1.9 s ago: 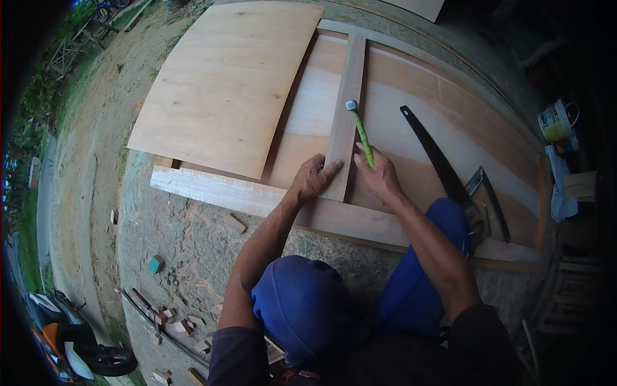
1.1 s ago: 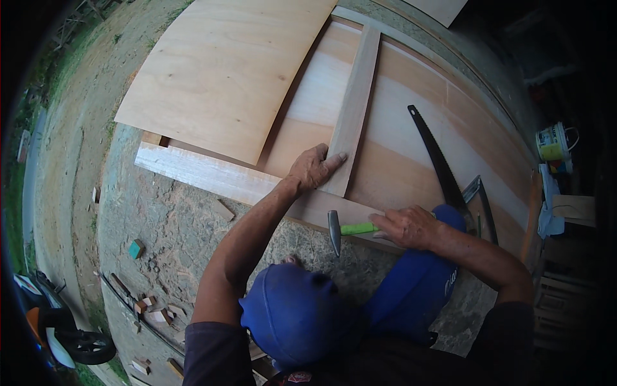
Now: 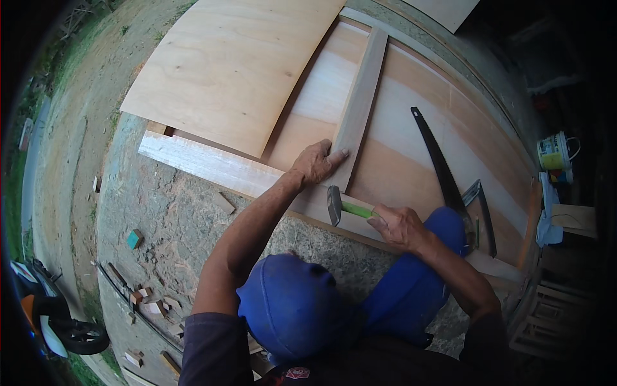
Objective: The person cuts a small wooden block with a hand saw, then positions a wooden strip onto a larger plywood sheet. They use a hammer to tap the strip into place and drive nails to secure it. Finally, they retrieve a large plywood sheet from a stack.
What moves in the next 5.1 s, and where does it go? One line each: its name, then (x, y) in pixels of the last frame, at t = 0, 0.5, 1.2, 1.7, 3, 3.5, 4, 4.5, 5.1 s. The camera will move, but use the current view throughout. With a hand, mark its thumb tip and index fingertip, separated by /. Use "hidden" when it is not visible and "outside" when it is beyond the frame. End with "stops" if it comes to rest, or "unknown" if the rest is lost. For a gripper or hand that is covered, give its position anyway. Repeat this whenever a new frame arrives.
hammer with green handle: (353, 209) (342, 206) (347, 212) (352, 210) (339, 205) (396, 148) (401, 20) (403, 10) (384, 11)
wooden strip: (360, 106) (364, 101) (363, 101) (362, 100) (363, 101) (357, 97) (359, 93) (352, 92) (347, 91)
left hand: (347, 154)/(330, 156) (361, 147)/(346, 101) (359, 144)/(343, 100) (357, 143)/(341, 101) (357, 148)/(338, 107) (351, 181)/(334, 138) (346, 177)/(336, 142) (341, 179)/(331, 143) (341, 181)/(328, 142)
right hand: (369, 222)/(377, 218) (354, 231)/(350, 243) (348, 223)/(348, 230) (346, 221)/(348, 229) (345, 225)/(346, 234) (399, 176)/(399, 161) (409, 43)/(412, 26) (400, 44)/(404, 26) (400, 40)/(397, 23)

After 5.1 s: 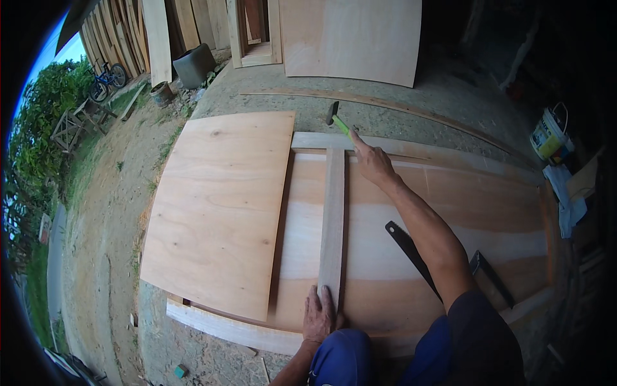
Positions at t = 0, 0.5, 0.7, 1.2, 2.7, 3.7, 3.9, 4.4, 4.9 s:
hammer with green handle: (341, 125) (356, 146) (347, 120) (364, 145) (352, 147) (324, 170) (332, 168) (357, 138) (347, 137)
wooden strip: (332, 230) (342, 229) (334, 230) (346, 229) (340, 230) (338, 238) (344, 233) (341, 231) (338, 229)
right hand: (366, 154)/(358, 133) (370, 162)/(364, 142) (365, 153)/(360, 132) (375, 159)/(371, 141) (368, 167)/(361, 148) (321, 188)/(324, 180) (327, 186)/(332, 177) (361, 165)/(361, 148) (358, 165)/(357, 146)

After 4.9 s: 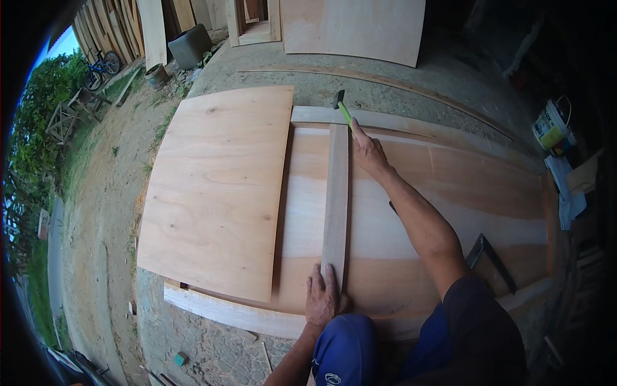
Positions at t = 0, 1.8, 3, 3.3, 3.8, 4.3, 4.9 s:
hammer with green handle: (344, 112) (342, 316) (378, 319) (359, 318) (361, 318) (369, 300) (361, 288)
wooden strip: (336, 207) (336, 233) stops
left hand: (346, 293)/(327, 264) (302, 300)/(298, 278) (316, 314)/(302, 296) (323, 307)/(315, 302) (321, 306)/(315, 300) outside outside/(214, 384)
right hand: (356, 140)/(354, 121) (347, 332)/(356, 329) (382, 315)/(372, 325) (360, 319)/(353, 330) (360, 319)/(353, 330) (376, 302)/(367, 314) (368, 295)/(362, 307)

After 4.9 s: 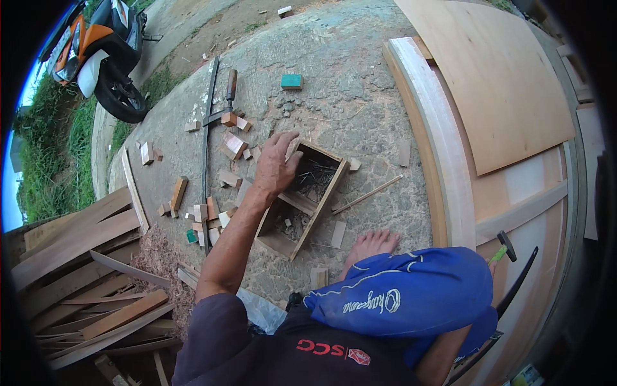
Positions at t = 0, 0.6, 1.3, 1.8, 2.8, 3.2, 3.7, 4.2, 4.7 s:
hammer with green handle: (500, 254) (498, 258) (492, 258) (491, 260) (490, 257) stops
small bunch of nails: hidden hidden hidden hidden (300, 169) (302, 168) (297, 164) (289, 161) hidden
left hand: (297, 153)/(296, 137) (305, 181)/(305, 177) (309, 178)/(307, 177) (310, 178)/(305, 179) (304, 172)/(300, 160) (299, 164)/(300, 156) (281, 148)/(301, 146) (291, 155)/(295, 151) (306, 186)/(304, 184)

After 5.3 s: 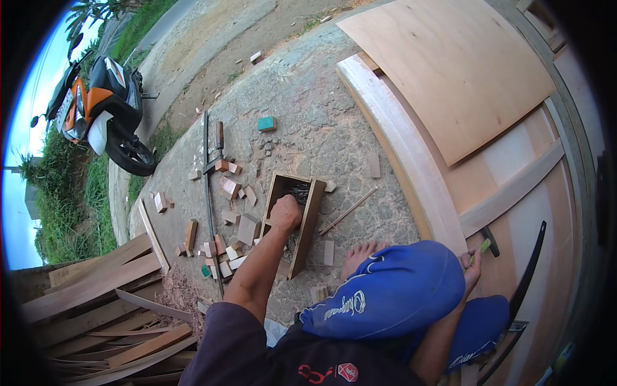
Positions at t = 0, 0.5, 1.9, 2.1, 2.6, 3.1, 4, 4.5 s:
hammer with green handle: (485, 246) (483, 246) (489, 246) (486, 246) (478, 249) (487, 255) (502, 291) (475, 270)
wooden nail box: (291, 225) (290, 225) (291, 227) (290, 227) (288, 222) (361, 238) (361, 238) hidden
small bunch of nails: hidden hidden hidden hidden hidden (339, 168) (484, 227) (457, 221)
left hand: (295, 205)/(292, 206) (293, 201)/(291, 203) (297, 212)/(293, 211) (301, 215)/(293, 211) (295, 208)/(286, 204) (345, 176)/(337, 172) (492, 229)/(485, 229) (463, 225)/(459, 225)
right hand: (482, 249)/(473, 251) (482, 246)/(474, 248) (482, 247)/(475, 251) (482, 247)/(475, 249) (477, 246)/(468, 249) (483, 253)/(473, 254) (495, 288)/(481, 287) (469, 276)/(466, 269)

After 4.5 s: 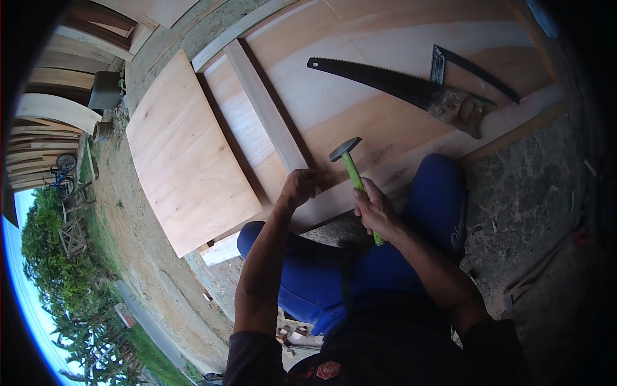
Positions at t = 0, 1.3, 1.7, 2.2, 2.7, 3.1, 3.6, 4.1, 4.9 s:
hammer with green handle: (355, 176) (351, 170) (348, 169) (349, 173) (348, 153) (342, 169) (368, 100) (344, 157) (351, 144)
left hand: (319, 178)/(323, 176) (320, 181)/(322, 181) (318, 183)/(320, 181) (323, 186)/(278, 174) (330, 184)/(282, 177) (327, 185)/(284, 179) (321, 196)/(285, 179) (317, 199)/(282, 177) (318, 200)/(284, 178)
right hand: (356, 191)/(354, 184) (360, 186)/(357, 165) (362, 181)/(356, 162) (362, 185)/(357, 170) (364, 172)/(357, 155) (365, 173)/(355, 155) (370, 151)/(362, 128) (369, 168)/(353, 146) (370, 165)/(362, 142)

